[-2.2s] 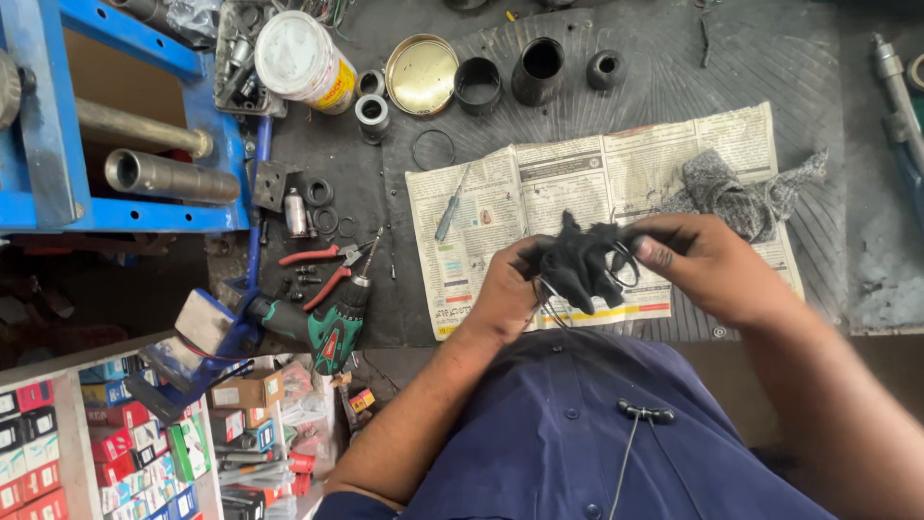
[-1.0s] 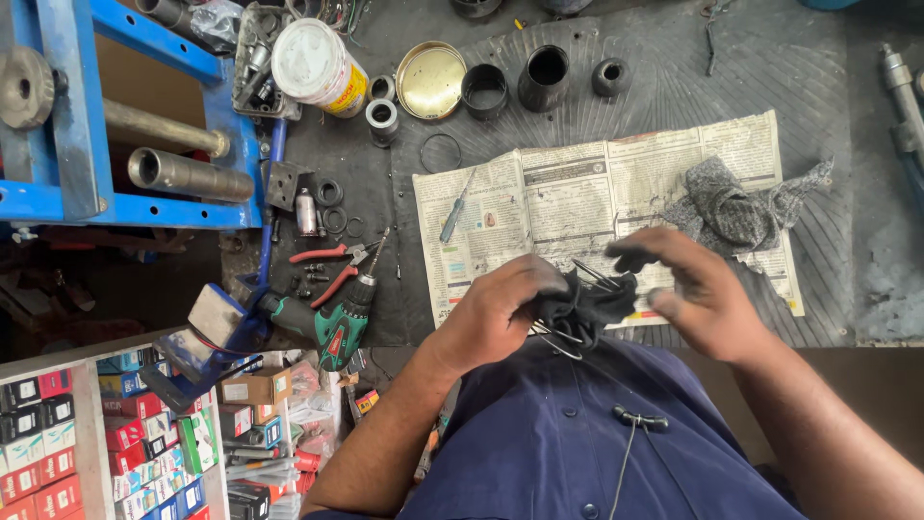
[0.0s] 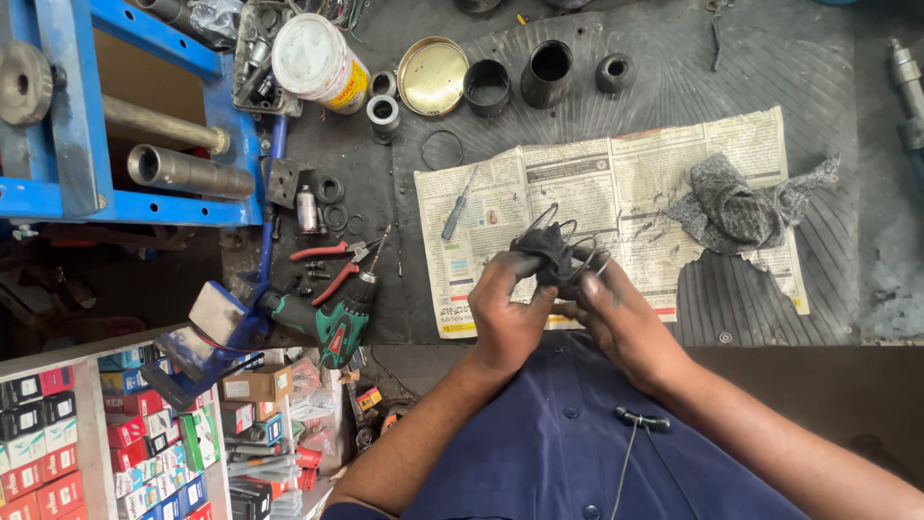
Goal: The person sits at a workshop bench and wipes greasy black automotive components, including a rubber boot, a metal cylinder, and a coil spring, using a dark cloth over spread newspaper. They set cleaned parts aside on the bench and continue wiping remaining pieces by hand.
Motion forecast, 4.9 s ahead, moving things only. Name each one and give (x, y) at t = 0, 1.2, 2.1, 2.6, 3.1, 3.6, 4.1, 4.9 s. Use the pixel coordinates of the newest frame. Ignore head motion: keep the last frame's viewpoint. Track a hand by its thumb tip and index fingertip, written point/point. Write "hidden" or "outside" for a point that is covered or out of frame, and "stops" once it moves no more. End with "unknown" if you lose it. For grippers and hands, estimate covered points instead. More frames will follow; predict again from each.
black cloth: (550, 256) (575, 259) (565, 322) (585, 351) (602, 310) (570, 318) (624, 321) (521, 274)
metal coil spring: (566, 246) (604, 286) (599, 311) (622, 346) (646, 258) (602, 323) (662, 260) (587, 257)
left hand: (555, 279)/(538, 263) (595, 314)/(590, 314) (559, 312)/(594, 304) (577, 344)/(601, 323) (606, 294)/(618, 279) (557, 318)/(580, 306) (617, 299)/(628, 286) (516, 259)/(524, 242)
right hand: (591, 281)/(567, 262) (601, 260)/(618, 281) (620, 267)/(596, 283) (657, 286)/(620, 299) (699, 201)/(650, 224) (592, 265)/(584, 290) (702, 194)/(654, 222) (625, 209)/(598, 222)

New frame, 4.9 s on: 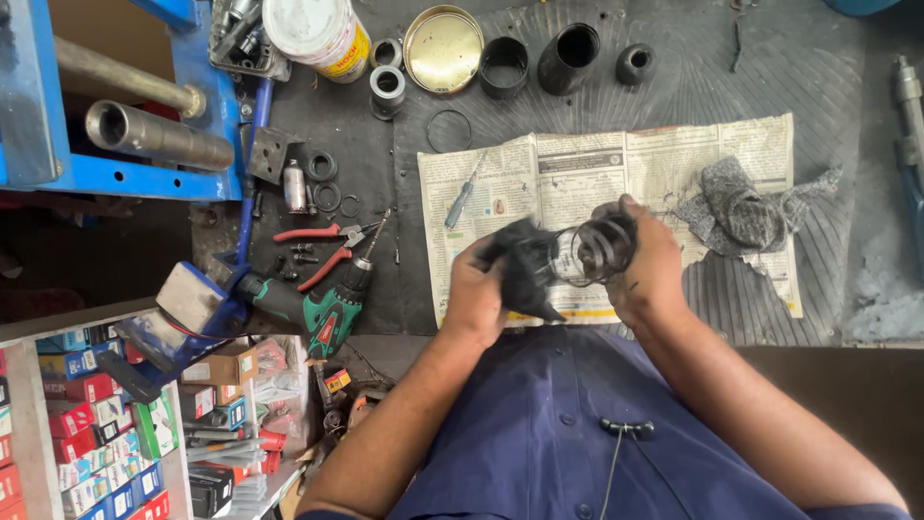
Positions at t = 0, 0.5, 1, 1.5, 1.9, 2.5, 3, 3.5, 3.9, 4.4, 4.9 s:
black cloth: (521, 266) (499, 249) (493, 268) (516, 307) (521, 248) (549, 274) (573, 250) (578, 262) (449, 237) (598, 266) (581, 279)
metal coil spring: (589, 251) (540, 282) (575, 243) (547, 279) (575, 264) (586, 248) (612, 268) (634, 266) (791, 273) (645, 235) (670, 246)
left hand: (517, 250)/(525, 233) (493, 238)/(503, 223) (498, 270)/(498, 248) (510, 306)/(520, 295) (522, 209)/(529, 217) (538, 294)/(536, 264) (582, 263)/(569, 242) (549, 297)/(569, 266) (449, 221)/(450, 205) (590, 266)/(593, 245) (572, 306)/(573, 269)
right hand: (630, 205)/(602, 217) (567, 239)/(548, 264) (630, 215)/(605, 217) (577, 244)/(558, 262) (610, 260)/(607, 255) (632, 249)/(606, 251) (636, 257)/(631, 266) (677, 256)/(656, 268) (845, 228)/(800, 249) (692, 211)/(668, 235) (724, 215)/(707, 209)

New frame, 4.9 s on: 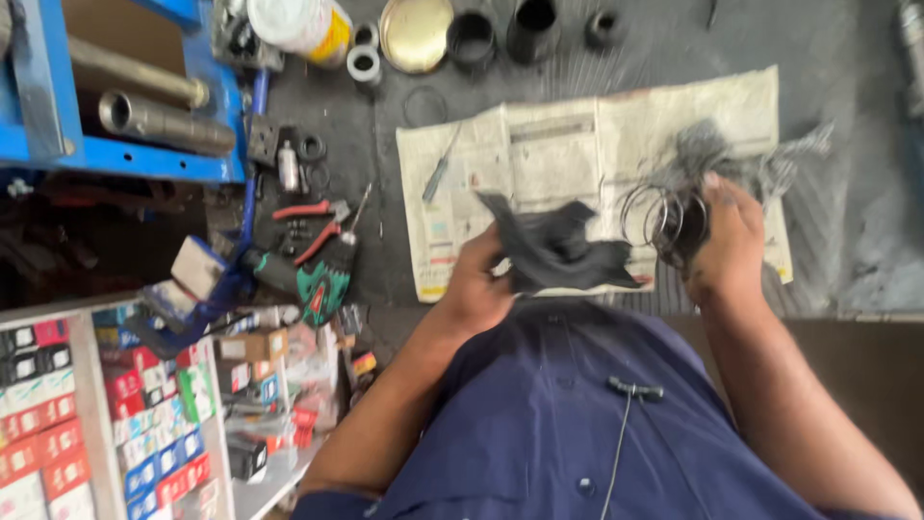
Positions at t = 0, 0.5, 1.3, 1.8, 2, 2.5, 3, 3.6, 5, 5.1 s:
black cloth: (554, 250) (558, 250) (534, 222) (589, 270) (591, 275) (549, 236) (570, 228) (566, 253) (563, 221) (565, 235)
metal coil spring: (661, 220) (605, 225) (638, 224) (611, 250) (595, 246) (628, 201) (598, 206) (590, 251) (582, 228) (577, 234)
left hand: (546, 277)/(546, 240) (486, 202)/(512, 200) (512, 222)/(511, 212) (555, 265)/(578, 262) (566, 271)/(575, 270) (535, 239)/(537, 225) (573, 251)/(568, 219) (580, 213)/(584, 231) (552, 227)/(555, 199) (561, 230)/(568, 216)
right hand: (716, 184)/(700, 179) (651, 180)/(629, 206) (692, 182)/(663, 200) (607, 205)/(597, 235) (605, 199)/(590, 228) (690, 195)/(664, 192) (649, 170)/(621, 192) (609, 268)/(620, 254) (626, 175)/(599, 211) (609, 215)/(610, 227)

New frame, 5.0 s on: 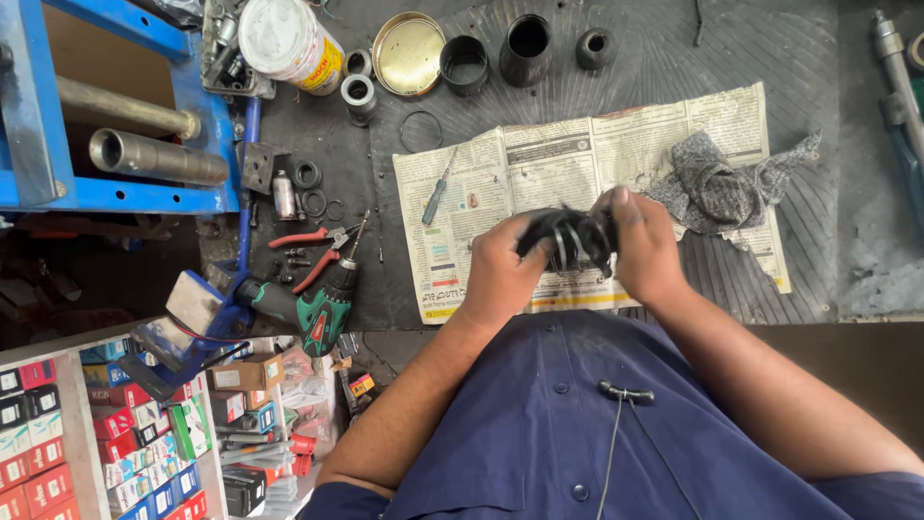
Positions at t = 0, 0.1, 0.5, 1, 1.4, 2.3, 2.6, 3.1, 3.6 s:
black cloth: (563, 237) (565, 250) (544, 210) (567, 265) (562, 248) (534, 231) (537, 235) (545, 254) (528, 230)
metal coil spring: (582, 243) (579, 250) (588, 253) (583, 256) (629, 185) (548, 185) (570, 212) (576, 235) (590, 237)
left hand: (553, 243)/(554, 215) (561, 245)/(566, 231) (563, 249)/(583, 229) (574, 254)/(583, 248) (551, 248)/(547, 219) (528, 221)/(513, 207) (526, 229)/(529, 208) (539, 231)/(539, 214) (529, 229)/(527, 206)
right hand: (623, 189)/(598, 225) (611, 231)/(611, 241) (606, 213)/(591, 236) (607, 254)/(621, 249) (712, 145)/(664, 167) (598, 217)/(578, 193) (630, 211)/(621, 160) (611, 218)/(590, 202) (621, 220)/(610, 216)

